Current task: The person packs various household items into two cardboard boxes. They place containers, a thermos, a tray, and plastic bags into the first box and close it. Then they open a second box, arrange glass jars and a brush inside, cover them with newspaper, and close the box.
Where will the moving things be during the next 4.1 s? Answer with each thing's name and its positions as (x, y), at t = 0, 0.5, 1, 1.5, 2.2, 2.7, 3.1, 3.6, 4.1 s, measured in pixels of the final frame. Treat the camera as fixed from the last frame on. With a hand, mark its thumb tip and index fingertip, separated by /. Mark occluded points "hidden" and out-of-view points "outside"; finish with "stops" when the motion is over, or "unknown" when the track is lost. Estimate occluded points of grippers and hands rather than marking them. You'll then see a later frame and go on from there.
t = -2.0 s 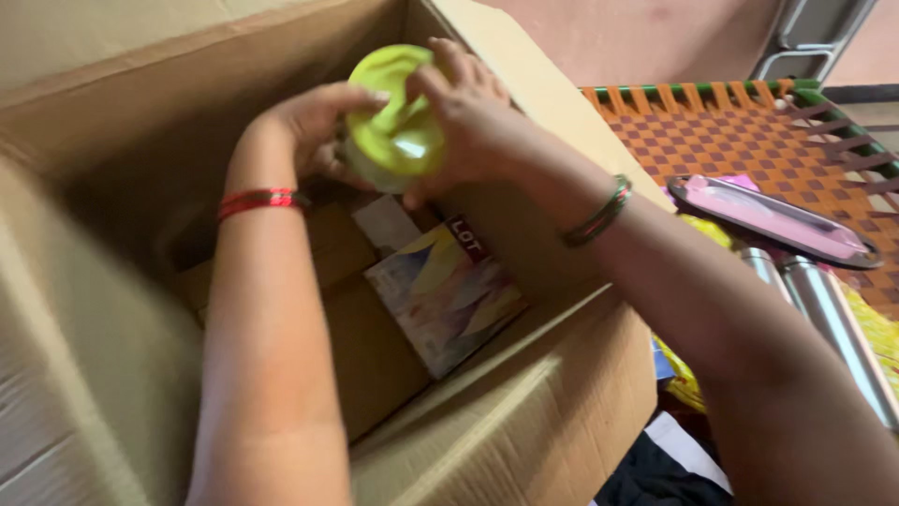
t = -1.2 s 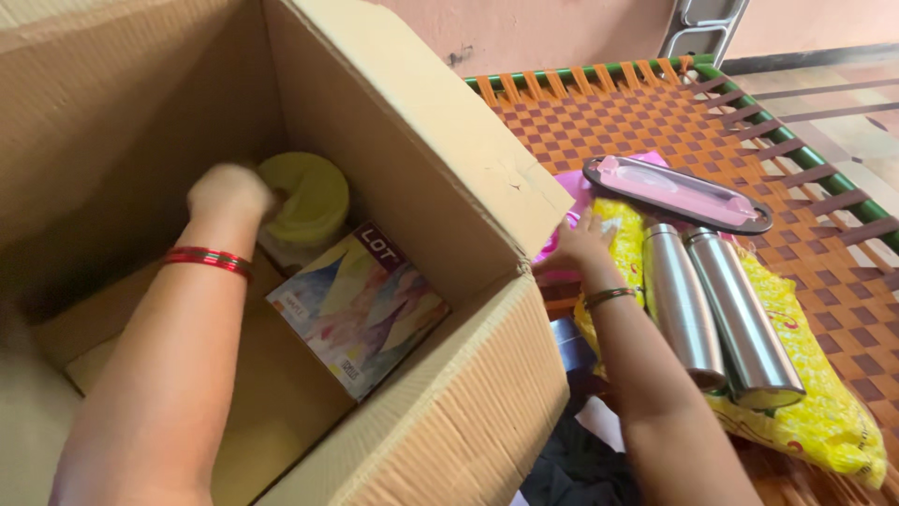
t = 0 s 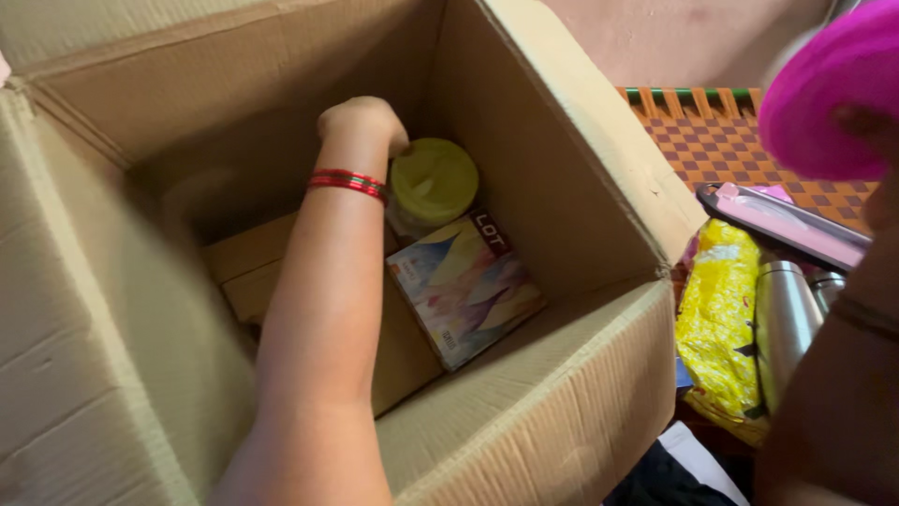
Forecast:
pink-lidded plastic jar: (837, 96) (517, 263) (499, 270) (491, 276) (447, 251) (457, 219) stops
large open cardboard box: (351, 260) (351, 260) (351, 260) (351, 260) (408, 224) (361, 249) (365, 250) (381, 287) (381, 257)
purple and blue carton: (681, 374) (681, 374) (681, 374) (681, 374) (681, 374) (681, 374) (566, 399) (791, 280) (869, 39)
left hand: (394, 148)/(377, 143) (379, 148)/(363, 144) (383, 131)/(365, 124) (471, 232)/(448, 218) (432, 250)/(416, 213) (426, 226)/(400, 188) (471, 325)/(419, 256) (357, 198)/(300, 98) (133, 199)/(98, 181)
right hand: (771, 117)/(844, 75) (517, 260)/(477, 202) (515, 265)/(460, 204) (528, 280)/(538, 278) (470, 389)/(468, 283) (571, 335)/(607, 252) (614, 425)/(588, 351) (793, 291)/(744, 242) (802, 14)/outside

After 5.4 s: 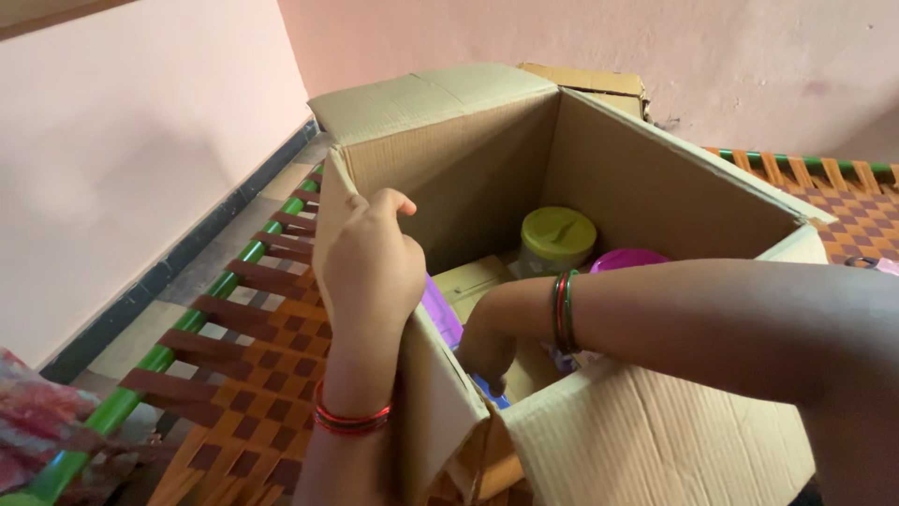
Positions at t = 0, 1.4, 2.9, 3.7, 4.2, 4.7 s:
large open cardboard box: (562, 302) (620, 318) stops
purple and blue carton: (452, 330) hidden (562, 358) stops
tapered steel bottle: outside outside outside (519, 104) (525, 152) (510, 128)
straight steel bottle: hidden outside outside (564, 308) (562, 350) (577, 315)
left hand: (389, 236)/(402, 209) outside/(894, 238) outside (555, 107)/(459, 22) (549, 157)/(483, 79) (532, 151)/(468, 65)
right hand: (462, 385)/(449, 371) outside outside (498, 316)/(511, 262) (535, 387)/(503, 331) (575, 285)/(566, 261)

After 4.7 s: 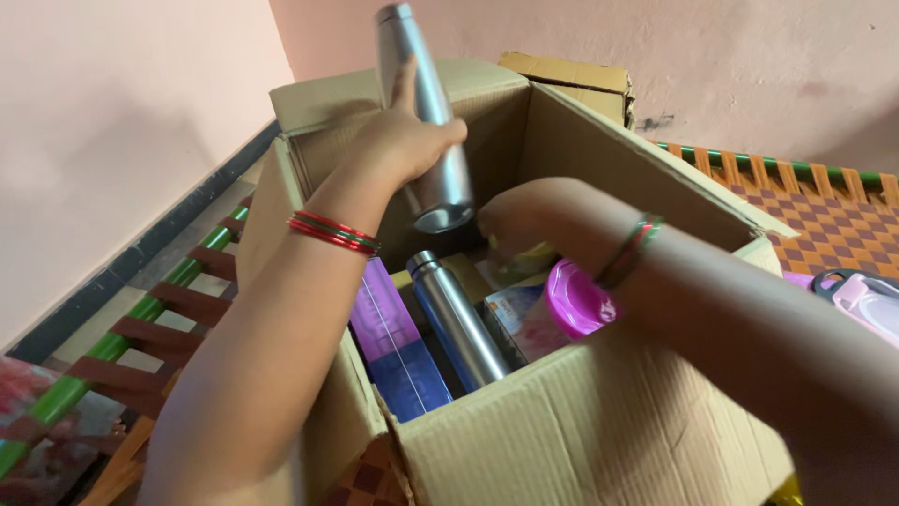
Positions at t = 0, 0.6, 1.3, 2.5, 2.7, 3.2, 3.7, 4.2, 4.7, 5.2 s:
large open cardboard box: (513, 302) (508, 292) (499, 297) (496, 302) (485, 301) (457, 302) (428, 280) (467, 262) (545, 276) (536, 259)
tapered steel bottle: (423, 119) (392, 193) (389, 232) (401, 243) stops
straight steel bottle: (458, 323) (458, 323) (458, 323) (458, 323) (458, 323) (460, 300) (456, 304) (505, 327) stops
left hand: (459, 143)/(399, 55) (363, 233)/(405, 164) (332, 244)/(356, 226) (384, 289)/(373, 259) (382, 306)/(381, 255) (389, 306)/(408, 263) (398, 336)/(438, 311) (472, 282)/(477, 282) (613, 367)/(621, 264) (633, 381)/(649, 303)
right hand: (505, 275)/(501, 251) (564, 269)/(570, 256) (550, 265)/(550, 255) (556, 267)/(552, 257) (553, 265)/(553, 261) (547, 266)/(547, 264) (540, 268)/(548, 272) (563, 352)/(574, 286) (849, 361)/(880, 353) (848, 343)/(870, 331)

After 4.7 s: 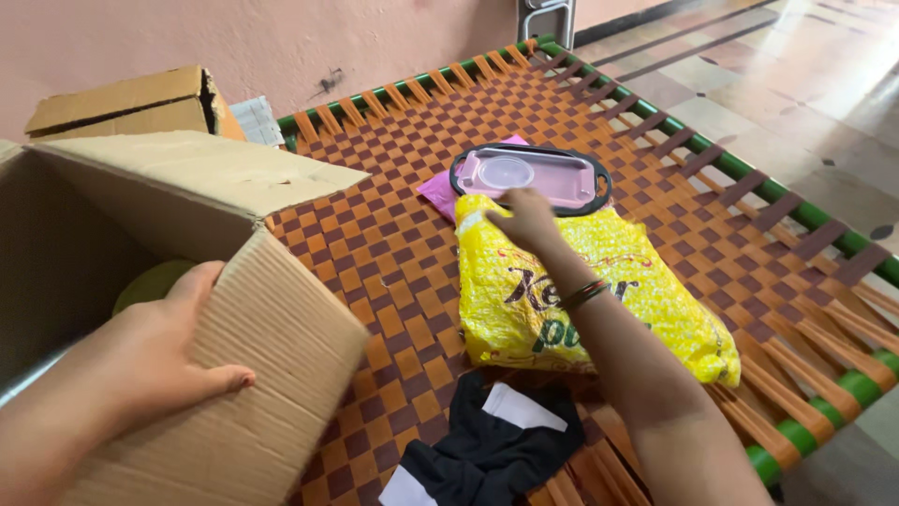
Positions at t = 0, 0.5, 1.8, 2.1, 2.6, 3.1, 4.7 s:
pink-lidded plastic jar: (203, 330) (203, 330) (203, 330) (335, 345) (331, 354) (332, 341) (342, 331)
large open cardboard box: (140, 330) (120, 319) (150, 382) stops
clear round plastic lid: (506, 173) (500, 170) (313, 72) (193, 315) hidden hidden hidden
stacked pink and black trays: (530, 179) (530, 179) (530, 179) (530, 179) (530, 179) (527, 178) outside
left hand: (255, 372)/(221, 267) (276, 373)/(262, 289) (345, 400)/(353, 388) (333, 395)/(303, 369) (328, 409)/(283, 340) (330, 399)/(300, 349) (342, 395)/(306, 356)
right hand: (484, 215)/(500, 196) (496, 195)/(504, 178) (362, 116)/(358, 87) (269, 283)/(223, 268) (437, 83)/(453, 71) (542, 199)/(607, 184) outside

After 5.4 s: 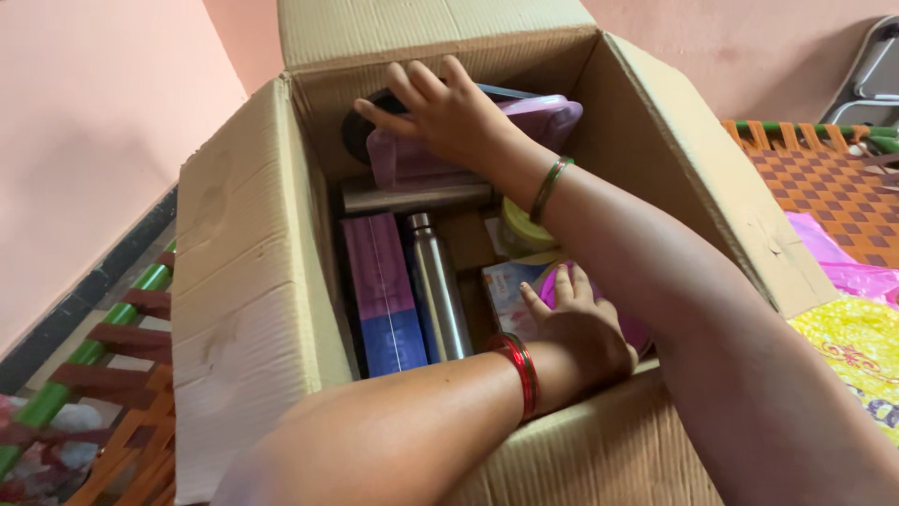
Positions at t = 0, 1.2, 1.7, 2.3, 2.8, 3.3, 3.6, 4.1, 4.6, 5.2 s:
pink-lidded plastic jar: (583, 298) (590, 302) (590, 310) (575, 299) (575, 303) (574, 304) (569, 302) (579, 296) (596, 277) (589, 255)
stacked pink and black trays: (464, 136) (449, 129) (445, 146) (436, 150) (425, 159) (426, 138) (431, 178) (440, 159) (441, 177) (468, 168)
left hand: (626, 351)/(592, 301) (606, 334)/(589, 303) (616, 367)/(600, 322) (613, 364)/(595, 321) (612, 366)/(591, 325) (610, 367)/(588, 328) (610, 368)/(587, 329) (601, 363)/(577, 328) (575, 336)/(558, 301) (522, 227)/(509, 195)
right hand: (410, 120)/(361, 102) (495, 93)/(489, 78) (461, 147)/(460, 141) (459, 159)/(456, 151) (449, 163)/(419, 147) (453, 146)/(428, 109) (442, 177)/(415, 142) (471, 175)/(457, 113) (496, 213)/(455, 111) (597, 133)/(582, 56)

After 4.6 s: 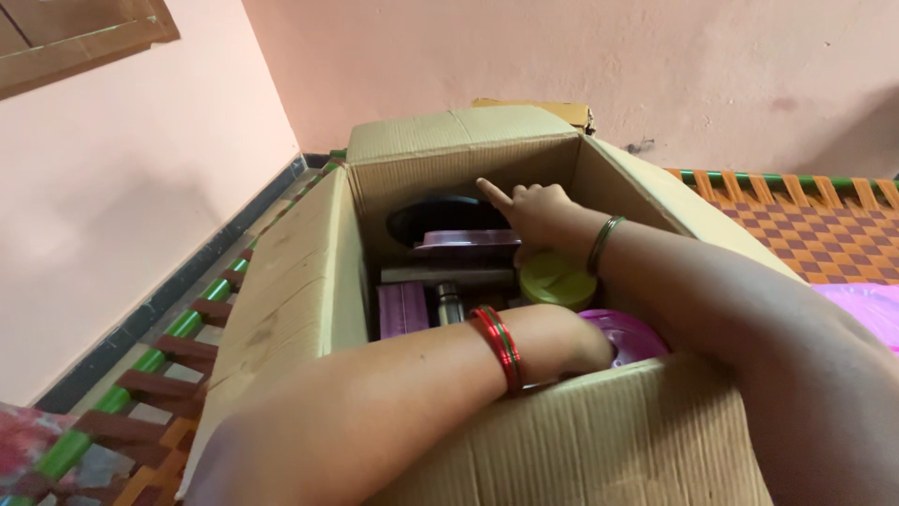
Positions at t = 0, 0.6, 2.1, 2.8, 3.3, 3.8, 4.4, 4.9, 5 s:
pink-lidded plastic jar: (621, 339) (613, 317) hidden hidden hidden hidden hidden hidden hidden
stacked pink and black trays: (471, 233) (491, 228) stops
pink plastic bag: (860, 312) (860, 312) (860, 312) (860, 312) (860, 312) outside outside outside outside
left hand: (600, 399)/(582, 361) (546, 287)/(535, 256) outside/(872, 394) outside (854, 433)/(829, 421) (820, 384)/(770, 359) (826, 371)/(782, 363) outside/(893, 363) outside
right hand: (522, 271)/(486, 177) (618, 203)/(603, 135) outside outside outside (898, 402)/outside outside outside outside

